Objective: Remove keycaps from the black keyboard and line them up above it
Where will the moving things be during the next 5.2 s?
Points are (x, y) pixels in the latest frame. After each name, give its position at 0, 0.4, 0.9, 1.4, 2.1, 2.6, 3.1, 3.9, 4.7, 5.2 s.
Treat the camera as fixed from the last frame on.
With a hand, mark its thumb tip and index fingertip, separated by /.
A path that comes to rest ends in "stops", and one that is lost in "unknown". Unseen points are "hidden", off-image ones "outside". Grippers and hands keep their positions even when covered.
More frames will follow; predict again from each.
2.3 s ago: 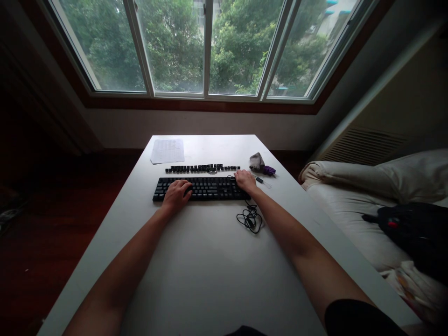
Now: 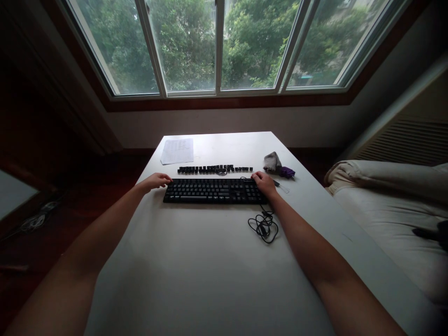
black keycap: (179, 172) (179, 172) (179, 172) (179, 172) (179, 172) (178, 170) (174, 178) (173, 181) (174, 180) hidden
left hand: (171, 183)/(172, 183) (173, 182)/(171, 182) (174, 180)/(169, 184) (174, 179)/(170, 184) (179, 173)/(179, 169) (179, 173)/(179, 170) (175, 179)/(175, 178) (175, 184)/(175, 182) (176, 181)/(173, 178) (177, 176)/(176, 173)

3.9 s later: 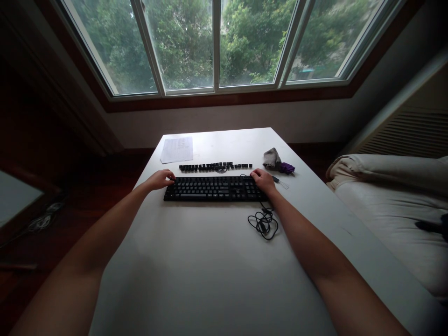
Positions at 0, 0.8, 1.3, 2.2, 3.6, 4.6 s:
black keycap: (183, 170) (183, 170) (183, 170) (181, 169) (178, 180) (177, 179)
left hand: (174, 183)/(175, 181) (176, 180)/(173, 177) (176, 175)/(175, 172) (182, 172)/(182, 169) (177, 183)/(179, 181) (176, 181)/(178, 181)

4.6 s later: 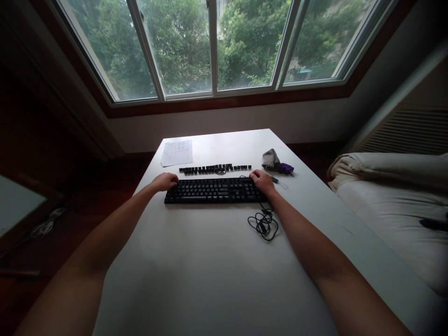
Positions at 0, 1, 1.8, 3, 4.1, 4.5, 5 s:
black keycap: (186, 173) (186, 173) (186, 173) (182, 178) stops
left hand: (176, 184)/(178, 183) (179, 182)/(177, 180) (180, 177)/(180, 173) (181, 180)/(182, 179) (181, 184)/(182, 183) stops

